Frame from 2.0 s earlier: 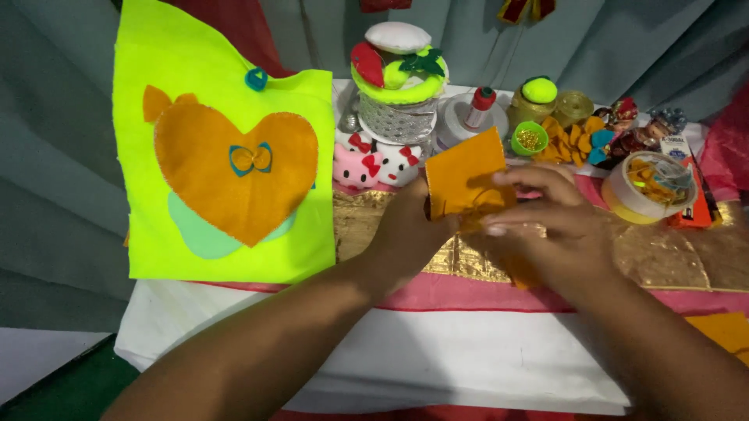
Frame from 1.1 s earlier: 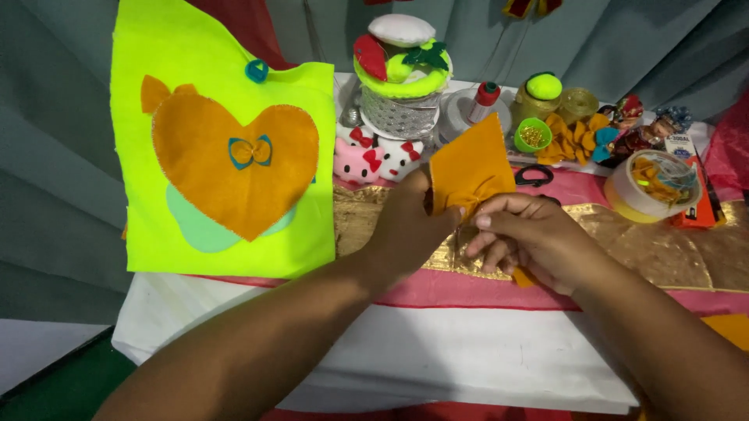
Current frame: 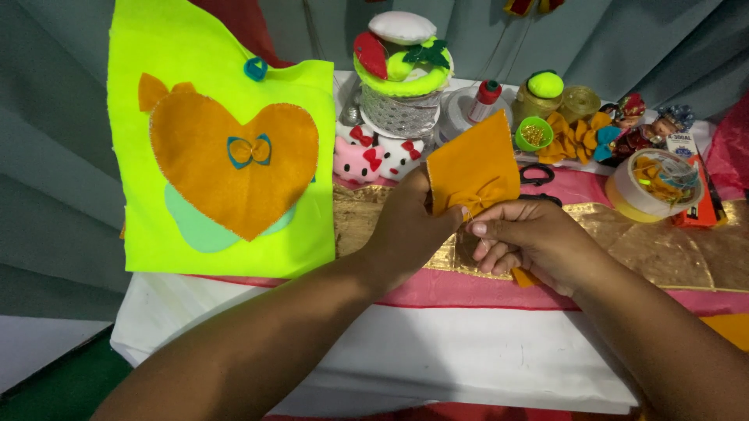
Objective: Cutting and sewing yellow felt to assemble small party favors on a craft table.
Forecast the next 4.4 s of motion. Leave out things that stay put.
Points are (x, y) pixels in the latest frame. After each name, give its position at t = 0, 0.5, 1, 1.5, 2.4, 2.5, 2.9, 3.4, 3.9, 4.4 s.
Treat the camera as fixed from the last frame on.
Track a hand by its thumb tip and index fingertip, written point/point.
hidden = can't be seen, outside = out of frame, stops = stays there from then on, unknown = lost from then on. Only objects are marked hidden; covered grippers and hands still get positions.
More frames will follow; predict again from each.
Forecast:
yellow felt piece with bow: (473, 167) (473, 168) (484, 174) (458, 161) (474, 166) (476, 165) (478, 177) (474, 170) (480, 177) (488, 189)
sewing needle with thread: (469, 223) (470, 223) (471, 222) hidden hidden hidden hidden hidden (541, 160) (550, 155)
left hand: (464, 207)/(456, 178) (461, 208)/(452, 179) (462, 216)/(461, 187) (451, 201)/(443, 180) (474, 198)/(473, 167) (474, 199)/(472, 167) (484, 209)/(480, 173) (473, 201)/(468, 169) (470, 213)/(467, 179) (480, 226)/(476, 199)
right hand: (475, 225)/(470, 229) (477, 225)/(469, 228) (478, 223)/(470, 229) (480, 226)/(501, 223) (528, 176)/(524, 167) (497, 205)/(496, 185) (483, 235)/(480, 209) (495, 209)/(491, 195) (555, 155)/(566, 157) (565, 146)/(572, 144)

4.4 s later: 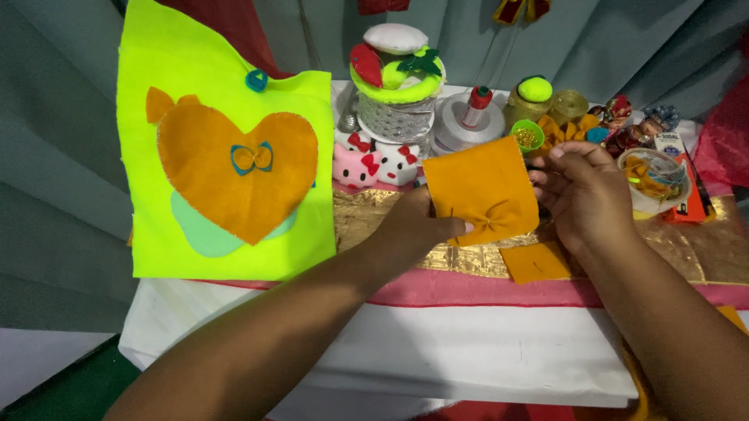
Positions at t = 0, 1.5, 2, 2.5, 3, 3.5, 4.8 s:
yellow felt piece with bow: (481, 192) (458, 170) (453, 179) (459, 186) (451, 166) (447, 158) (477, 258)
sewing needle with thread: (540, 158) hidden hidden (527, 162) (519, 166) hidden hidden
black-handled scissors: (525, 187) (525, 187) (525, 187) (525, 187) (525, 187) (525, 187) (529, 205)
left hand: (474, 227)/(470, 202) (453, 202)/(450, 183) (459, 175)/(456, 182) (439, 169)/(443, 186) (462, 186)/(449, 169) (468, 191)/(454, 159) (464, 253)/(486, 243)
right hand: (554, 149)/(560, 147) (526, 175)/(505, 193) (496, 193)/(498, 201) (550, 155)/(521, 159) (533, 156)/(511, 158) (519, 182)/(499, 181) (531, 222)/(530, 197)

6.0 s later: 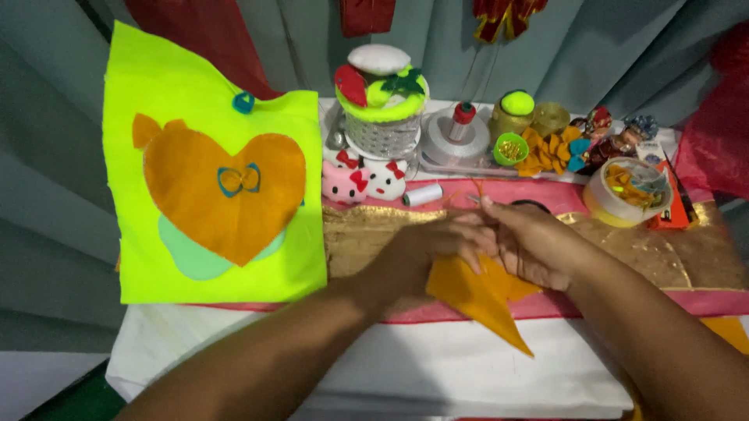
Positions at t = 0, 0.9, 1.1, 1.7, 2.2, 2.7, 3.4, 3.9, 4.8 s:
yellow felt piece with bow: (475, 295) (480, 308) (478, 302) (478, 275) (473, 257) (453, 233) (449, 216) (453, 227) (454, 235)
sewing needle with thread: hidden (536, 177) (534, 174) (501, 222) (498, 214) (575, 157) (477, 221) (470, 225) (470, 212)
left hand: (485, 293)/(483, 273) (482, 308)/(490, 281) (475, 297)/(484, 284) (484, 256)/(468, 200) (456, 209)/(471, 209) (439, 204)/(437, 220) (428, 190)/(433, 186) (442, 206)/(446, 203) (446, 210)/(454, 208)
right hand: (476, 192)/(451, 218) (552, 159)/(536, 167) (545, 163)/(549, 169) (514, 216)/(505, 221) (507, 207)/(503, 214) (585, 146)/(583, 153) (479, 222)/(474, 235) (476, 231)/(474, 237) (479, 212)/(477, 207)

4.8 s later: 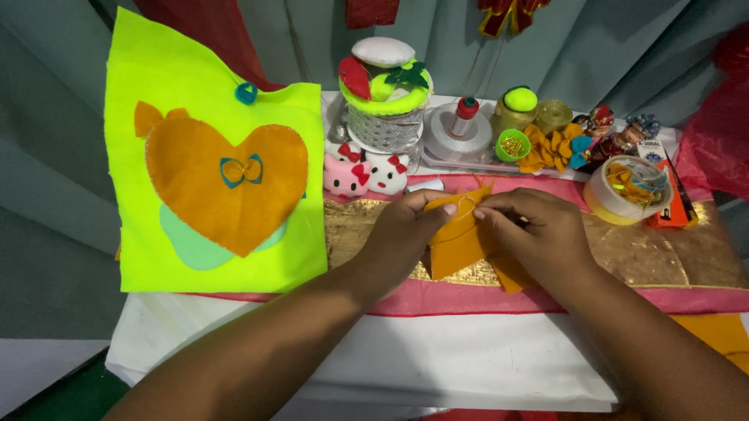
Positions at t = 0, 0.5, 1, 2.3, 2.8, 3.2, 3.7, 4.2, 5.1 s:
yellow felt piece with bow: (456, 230) (456, 225) (444, 214) (450, 218) (446, 222) stops
sewing needle with thread: (473, 208) (487, 197) (502, 225) (462, 224) (465, 221) (463, 219) (462, 218) (463, 219) (474, 210)
left hand: (449, 206)/(457, 204) (437, 199)/(443, 198) (429, 188)/(435, 187) (439, 197)/(445, 192) (438, 197)/(441, 195) (444, 205)/(442, 196) stops
right hand: (482, 208)/(480, 203) (500, 192)/(497, 189) (512, 224)/(510, 232) (470, 234)/(459, 227) (474, 227)/(466, 223) (477, 225)/(464, 222) (479, 224)/(464, 214) (477, 228)/(461, 220) (490, 209)/(478, 205)

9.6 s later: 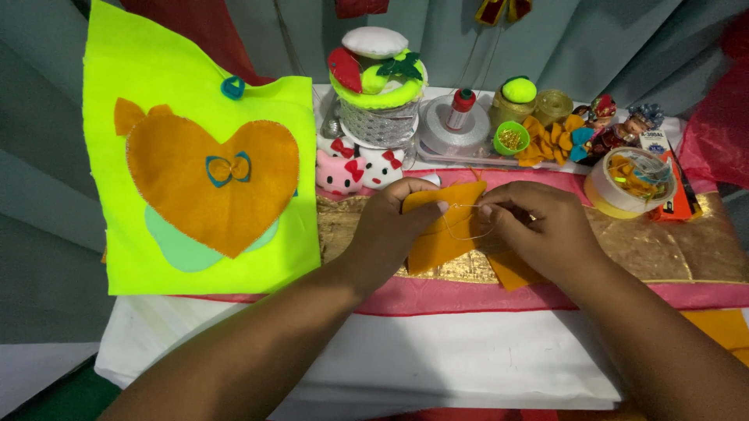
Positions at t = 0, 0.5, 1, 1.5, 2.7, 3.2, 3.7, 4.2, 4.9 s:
yellow felt piece with bow: (442, 225) (442, 225) (442, 224) (441, 225) (442, 232) (452, 234) (452, 235) (474, 240) (475, 241)
sewing needle with thread: (473, 207) (469, 208) (470, 208) (470, 209) (462, 217) (463, 230) (465, 231) (543, 180) (567, 148)
left hand: (439, 204)/(439, 193) (440, 204)/(440, 194) (442, 206)/(441, 195) (442, 205)/(443, 195) (446, 215)/(448, 196) (461, 250)/(449, 178) (457, 248)/(439, 167) (466, 249)/(482, 211) (446, 249)/(488, 218)
right hand: (491, 208)/(480, 205) (483, 209)/(470, 205) (485, 208)/(472, 205) (485, 209)/(471, 205) (466, 215)/(468, 193) (462, 230)/(459, 215) (468, 228)/(469, 222) (557, 157)/(559, 163) (580, 136)/(578, 127)

